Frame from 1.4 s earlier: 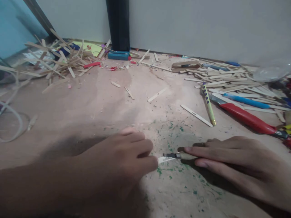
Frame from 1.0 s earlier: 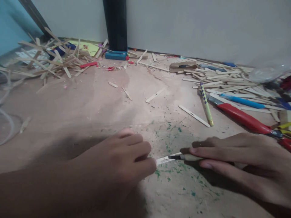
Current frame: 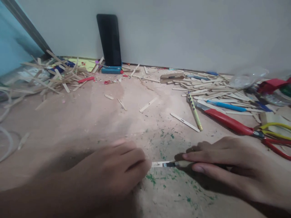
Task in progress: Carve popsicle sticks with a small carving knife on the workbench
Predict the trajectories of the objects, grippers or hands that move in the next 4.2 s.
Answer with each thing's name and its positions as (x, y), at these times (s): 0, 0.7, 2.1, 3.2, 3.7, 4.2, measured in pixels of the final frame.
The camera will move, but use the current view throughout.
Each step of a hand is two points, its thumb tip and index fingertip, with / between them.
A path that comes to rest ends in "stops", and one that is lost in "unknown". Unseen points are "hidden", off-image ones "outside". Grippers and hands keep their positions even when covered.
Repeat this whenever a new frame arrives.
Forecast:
small wooden-handled carving knife: (184, 164) (190, 171) (177, 161) hidden hidden hidden
wooden popsicle stick: (159, 164) (159, 167) (154, 165) stops
left hand: (133, 161)/(145, 175) (145, 178)/(141, 185) (134, 158)/(141, 174) (140, 162)/(136, 175) (139, 160)/(137, 174) (136, 158)/(139, 175)
right hand: (189, 165)/(174, 168) (192, 166)/(177, 169) (186, 168)/(168, 160) unknown

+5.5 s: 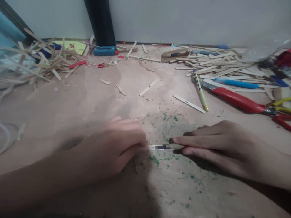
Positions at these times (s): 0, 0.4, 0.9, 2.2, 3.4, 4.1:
small wooden-handled carving knife: (176, 147) (177, 146) (175, 144) hidden (179, 150) (177, 153)
wooden popsicle stick: (156, 148) (156, 148) (156, 147) (157, 148) (157, 152) (157, 156)
left hand: (140, 142)/(139, 155) (140, 140)/(140, 154) (139, 141)/(139, 155) (140, 141)/(137, 155) (142, 154)/(138, 173) (159, 177)/(163, 138)

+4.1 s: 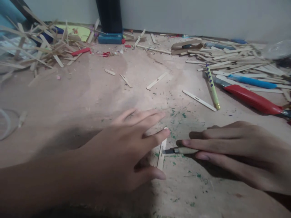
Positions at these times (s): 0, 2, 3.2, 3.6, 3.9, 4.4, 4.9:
small wooden-handled carving knife: (186, 150) (186, 153) (192, 143) (193, 134) (194, 132) (197, 128) (192, 146)
wooden popsicle stick: (162, 151) (162, 154) (160, 152) (166, 146) (162, 152) (162, 142) (166, 151)
left hand: (163, 173)/(169, 134) (164, 173)/(169, 133) (154, 159)/(171, 143) (149, 149)/(152, 163) (152, 149)/(150, 157) (150, 133)/(154, 142) (152, 135)/(152, 144)
right hand: (200, 148)/(171, 150) (199, 154)/(173, 150) (200, 144)/(178, 140) (205, 138)/(184, 134) (206, 137)/(188, 135) (209, 132)/(191, 128) (202, 150)/(181, 142)

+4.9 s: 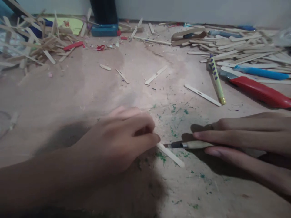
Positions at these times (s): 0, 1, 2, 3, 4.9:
small wooden-handled carving knife: (194, 145) (193, 150) (192, 125) (190, 126) hidden
wooden popsicle stick: (166, 151) (168, 150) (169, 149) (168, 149) (172, 153)
left hand: (151, 135)/(151, 143) (155, 145)/(152, 150) (152, 143)/(152, 149) (152, 141)/(152, 150) (152, 140)/(148, 151)
right hand: (205, 149)/(182, 141) (206, 161)/(179, 156) (203, 126)/(188, 125) (194, 128)/(184, 125) unknown

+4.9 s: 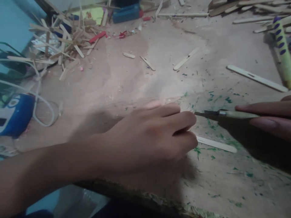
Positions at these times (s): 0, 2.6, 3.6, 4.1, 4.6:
small wooden-handled carving knife: hidden hidden (236, 102) (242, 103) (249, 124)
wooden popsicle stick: (207, 142) (202, 147) (199, 132) (192, 123) (188, 116)
left hand: (182, 128)/(175, 138) (187, 132)/(184, 139) (176, 118)/(176, 132) (166, 116)/(175, 129) (157, 109)/(170, 124)

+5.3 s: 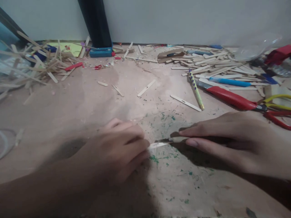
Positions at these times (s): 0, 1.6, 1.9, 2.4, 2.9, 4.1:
small wooden-handled carving knife: (178, 140) hidden (176, 146) (174, 148) (168, 153) (168, 153)
left hand: (145, 146)/(143, 153) (146, 155)/(163, 151) (151, 149)/(162, 132) (162, 163)/(161, 132) (161, 160)/(160, 129) (164, 160)/(160, 131)

